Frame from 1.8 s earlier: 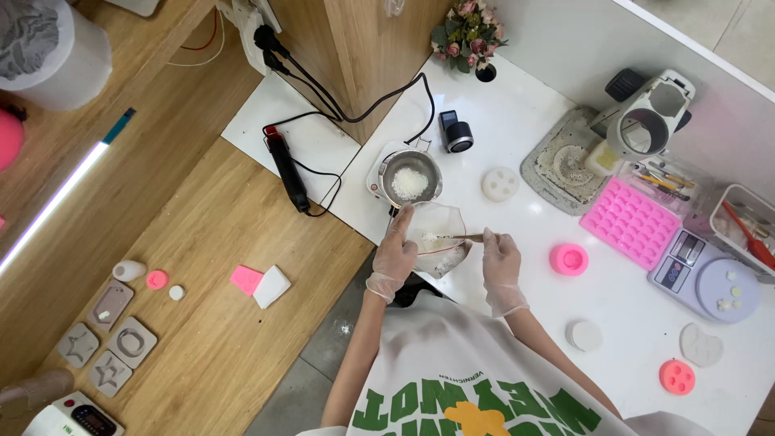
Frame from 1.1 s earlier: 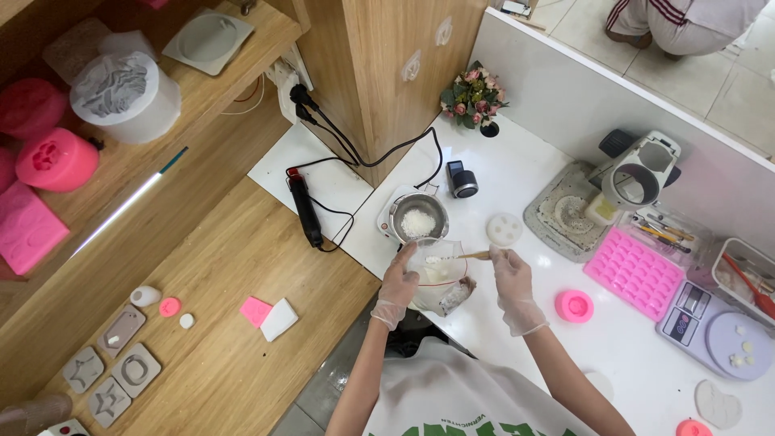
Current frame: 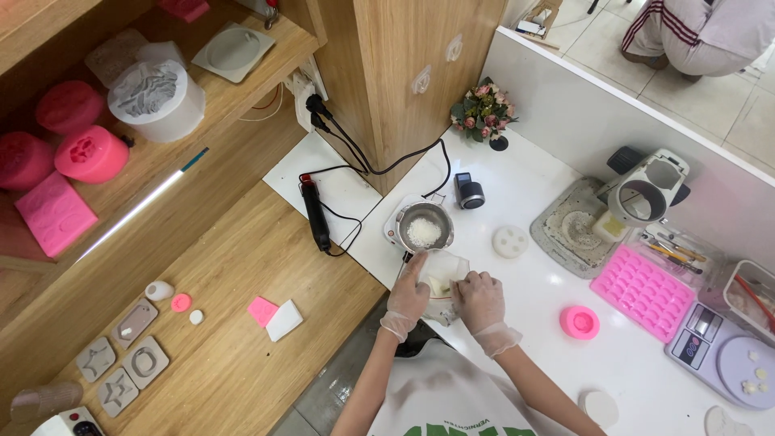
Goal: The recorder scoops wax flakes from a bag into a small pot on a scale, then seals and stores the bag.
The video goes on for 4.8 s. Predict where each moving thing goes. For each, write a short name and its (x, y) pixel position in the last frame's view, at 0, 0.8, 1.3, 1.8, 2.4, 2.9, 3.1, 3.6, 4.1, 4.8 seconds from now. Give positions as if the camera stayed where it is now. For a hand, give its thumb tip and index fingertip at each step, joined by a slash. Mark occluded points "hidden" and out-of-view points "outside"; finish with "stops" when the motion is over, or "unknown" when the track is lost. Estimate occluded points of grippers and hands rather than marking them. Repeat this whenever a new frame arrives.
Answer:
clear zip bag of wax flakes: (441, 285) (444, 289) (448, 285) (448, 282) (447, 278) (455, 282) (455, 280) (457, 285) stops
small gold-handled spoon: (451, 283) (469, 286) (476, 285) (482, 262) (459, 219) (464, 285) (463, 283) (474, 273) (468, 284) (488, 283)
left hand: (421, 287)/(428, 250) (418, 291)/(422, 257) (421, 286)/(429, 249) (419, 281)/(425, 248) (421, 278)/(426, 244) (443, 282)/(436, 251) (440, 282)/(434, 252) (430, 288)/(441, 264) (438, 287)/(442, 256) (433, 293)/(440, 262)
right hand: (455, 285)/(460, 289) (487, 283)/(480, 292) (499, 276)/(496, 291) (507, 259)/(499, 269) (464, 218)/(466, 220) (468, 287)/(474, 288) (469, 286)/(471, 284) (480, 270)/(483, 273) (477, 280)/(481, 289) (516, 275)/(511, 286)

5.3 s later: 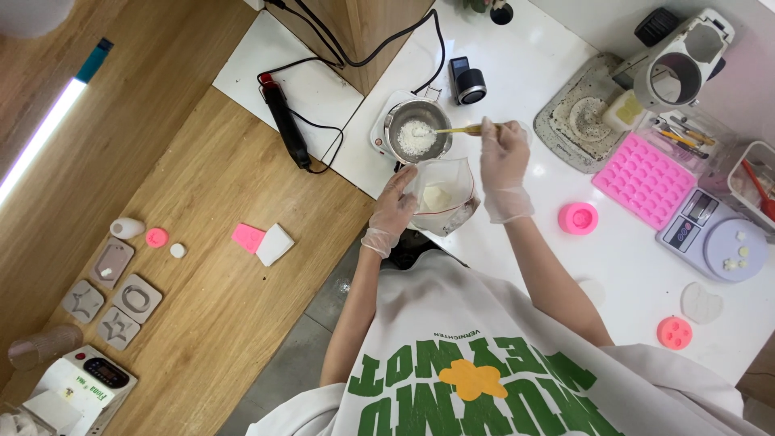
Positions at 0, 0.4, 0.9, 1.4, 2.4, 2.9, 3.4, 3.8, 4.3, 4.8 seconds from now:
small gold-handled spoon: (464, 130) (462, 151) (445, 193) (465, 193) (440, 141) (444, 197) (461, 195) (468, 186) (450, 135) (468, 174)
right hand: (488, 114)/(485, 138) (479, 145)/(480, 157) (454, 184)/(458, 194) (493, 182)/(489, 196) (445, 140)/(451, 144) (454, 190)/(461, 201) (485, 188)/(483, 201) (503, 174)/(497, 189) (470, 120)/(467, 132) (491, 162)/(490, 179)

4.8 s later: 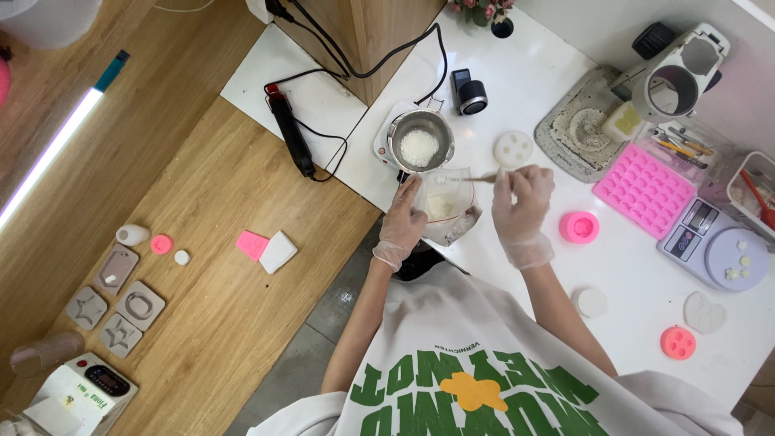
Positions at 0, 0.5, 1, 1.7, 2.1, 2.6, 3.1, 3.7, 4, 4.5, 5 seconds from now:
clear zip bag of wax flakes: (446, 207) (437, 198) (433, 197) (438, 200) (438, 199) (446, 204) (451, 204) (448, 204) (448, 203) (451, 205) (458, 203)
small gold-handled spoon: (477, 179) (448, 197) (460, 192) (458, 114) (449, 140) (454, 202) (473, 205) (486, 170) (474, 131) (472, 178) (467, 202)
left hand: (419, 216)/(422, 178) (418, 212)/(423, 169) (408, 206)/(408, 168) (414, 204)/(413, 167) (414, 207)/(413, 168) (425, 216)/(434, 175) (425, 215)/(432, 173) (422, 208)/(423, 171) (423, 210)/(424, 172) (425, 212)/(427, 173) (434, 215)/(444, 173)
right hand: (501, 168)/(499, 186) (457, 187)/(460, 204) (485, 182)/(482, 199) (485, 103)/(481, 132) (465, 138)/(466, 141) (465, 196)/(467, 208) (497, 195)/(493, 210) (520, 160)/(512, 174) (498, 124)/(490, 141) (489, 168)/(492, 182) (480, 194)/(479, 206)

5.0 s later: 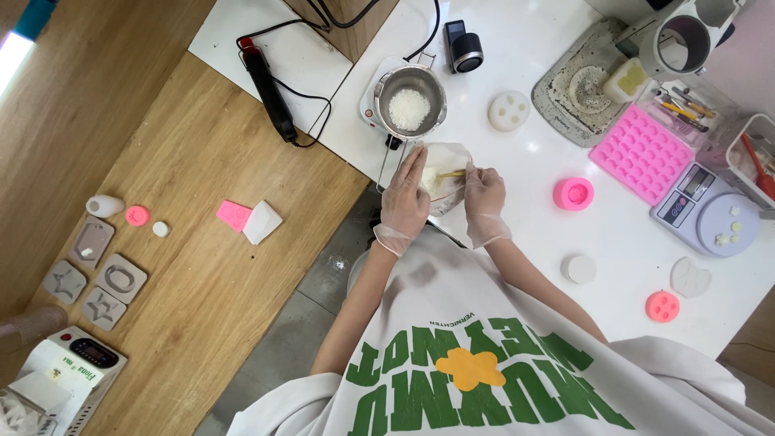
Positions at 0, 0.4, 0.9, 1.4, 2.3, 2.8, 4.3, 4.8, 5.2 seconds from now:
small gold-handled spoon: (455, 174) (468, 172) (476, 143) (441, 110) (455, 174) (471, 178) (454, 176) (467, 176) (477, 176)
left hand: (420, 191)/(428, 146) (416, 188)/(420, 142) (413, 183)/(412, 141) (413, 185)/(410, 143) (419, 188)/(426, 141) (413, 188)/(414, 143) (425, 187)/(431, 142) (425, 189)/(432, 143) (420, 188)/(421, 143)
right hand: (468, 165)/(468, 179) (495, 163)/(489, 178) (508, 133)/(504, 151) (448, 110)/(451, 113) (471, 165)/(469, 177) (503, 166)/(493, 179) (465, 172)/(472, 186) (486, 169)/(483, 183) (507, 166)/(501, 181)

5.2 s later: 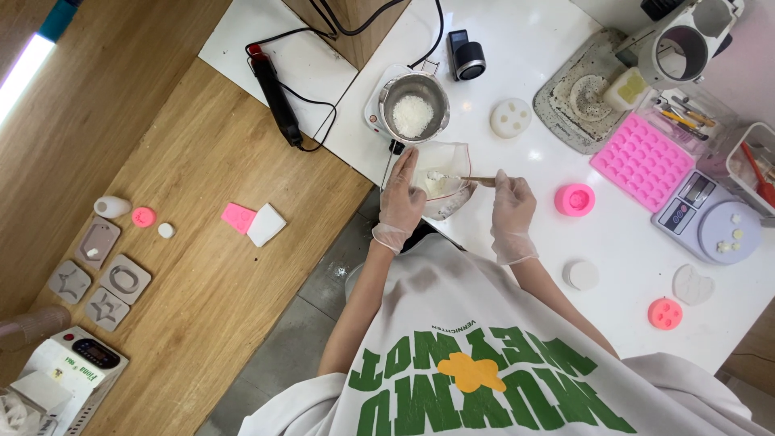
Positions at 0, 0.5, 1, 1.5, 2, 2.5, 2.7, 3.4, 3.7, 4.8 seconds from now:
clear zip bag of wax flakes: (442, 179) (439, 178) (440, 179) (442, 170) (442, 172) (437, 173) (435, 175) (432, 184) (435, 183) (425, 182)
small gold-handled spoon: (472, 179) (480, 135) (447, 116) (448, 173) (456, 171) (469, 173) (473, 168) (421, 127) (465, 151) (451, 176)
left hand: (416, 190)/(417, 146) (415, 186)/(411, 144) (415, 185)/(414, 143) (420, 186)/(426, 138) (420, 186)/(428, 140) (412, 184)/(413, 140) (410, 184)/(409, 141) (413, 187)/(413, 146) (411, 191)/(410, 148) (400, 192)/(399, 147)
right hand: (502, 170)/(496, 185) (516, 123)/(509, 140) (455, 115)/(461, 118) (461, 169)/(465, 177) (474, 160)/(469, 175) (499, 166)/(491, 178) (503, 157)/(495, 171) (423, 126)/(434, 132) (483, 144)/(489, 162) (467, 168)/(466, 188)

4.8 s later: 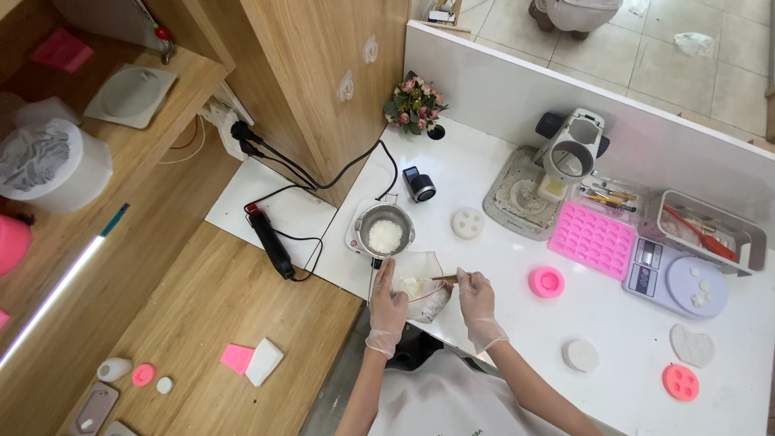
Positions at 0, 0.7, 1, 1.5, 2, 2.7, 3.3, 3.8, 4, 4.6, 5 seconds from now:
small gold-handled spoon: (446, 279) (433, 243) (408, 231) (422, 283) (432, 282) (445, 280) (431, 231) (432, 272) (422, 289) (444, 283) (447, 280)
right hand: (458, 270)/(461, 288) (453, 233)/(454, 248) (411, 229)/(415, 234) (428, 282)/(436, 286) (443, 275)/(445, 291) (466, 268)/(463, 281) (450, 222)/(441, 234) (445, 264)/(449, 275) (431, 290)/(436, 292) (465, 274)/(461, 284) (467, 270)/(462, 281)

